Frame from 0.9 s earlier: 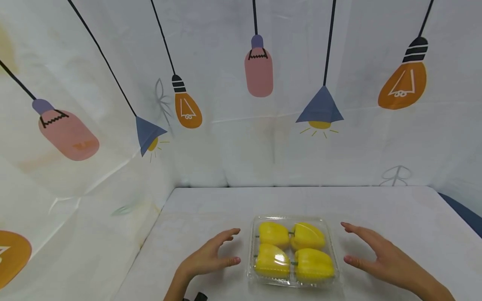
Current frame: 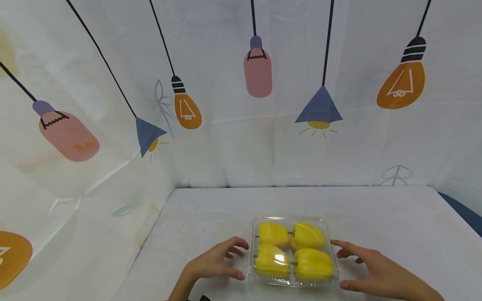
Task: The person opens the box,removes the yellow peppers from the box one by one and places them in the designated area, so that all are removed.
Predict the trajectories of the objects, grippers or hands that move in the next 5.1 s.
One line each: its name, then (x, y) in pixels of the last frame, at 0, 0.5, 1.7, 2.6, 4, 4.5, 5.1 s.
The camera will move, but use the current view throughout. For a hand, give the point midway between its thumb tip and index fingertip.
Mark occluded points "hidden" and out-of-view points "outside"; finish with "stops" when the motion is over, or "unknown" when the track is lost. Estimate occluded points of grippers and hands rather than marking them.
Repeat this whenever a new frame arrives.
right hand: (337, 263) (337, 264) (337, 263) (337, 264) (338, 262) (339, 271) (344, 287)

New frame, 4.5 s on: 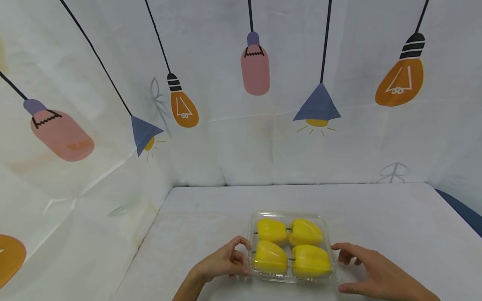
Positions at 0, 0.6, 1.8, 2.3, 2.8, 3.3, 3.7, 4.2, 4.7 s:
right hand: (337, 270) (343, 286) (341, 290) (339, 287) (340, 282) (339, 280) (340, 279) (344, 275) (346, 269)

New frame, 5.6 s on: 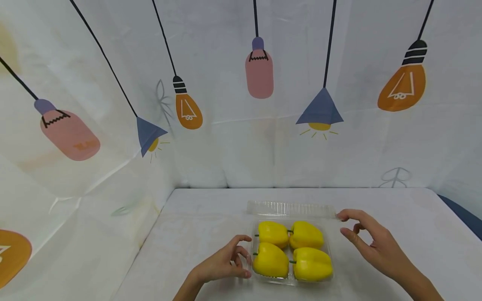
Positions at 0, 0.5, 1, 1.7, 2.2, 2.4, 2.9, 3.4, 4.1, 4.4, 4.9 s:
right hand: (344, 227) (344, 212) (339, 210) (328, 216) (326, 216) (325, 216) (324, 218) (324, 219) (325, 221) stops

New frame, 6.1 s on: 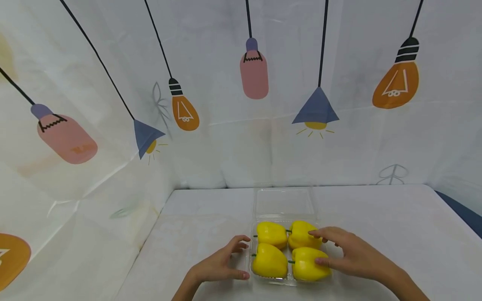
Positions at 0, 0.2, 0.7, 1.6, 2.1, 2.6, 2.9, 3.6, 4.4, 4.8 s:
yellow bell pepper: (311, 264) (311, 264) (311, 264) (312, 265) (312, 262) (313, 262) (315, 257) (331, 234) (346, 227) (347, 229)
right hand: (317, 252) (315, 256) (312, 265) (310, 268) (311, 265) (314, 263) (318, 258) (334, 234) (352, 227) (354, 230)

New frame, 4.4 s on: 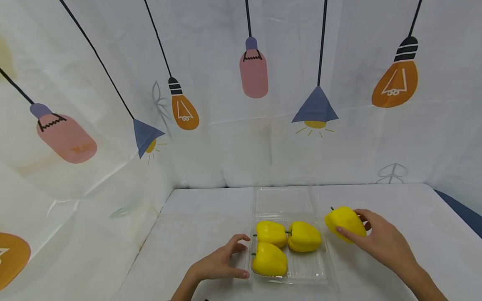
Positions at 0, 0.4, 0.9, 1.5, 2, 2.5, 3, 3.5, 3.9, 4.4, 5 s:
right hand: (351, 225) (354, 229) (353, 231) (352, 232) (355, 231) (345, 229) (329, 229) (313, 237) (304, 244) (293, 252) (283, 256)

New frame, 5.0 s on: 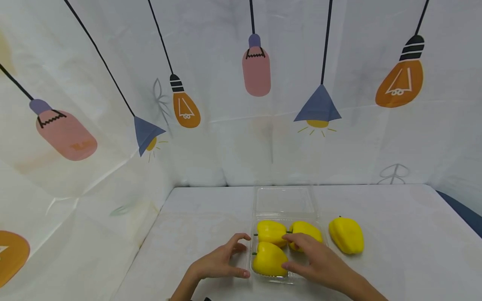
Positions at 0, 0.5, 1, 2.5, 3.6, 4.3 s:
right hand: (285, 256) (277, 259) (273, 261) (272, 260) (271, 259) (279, 255)

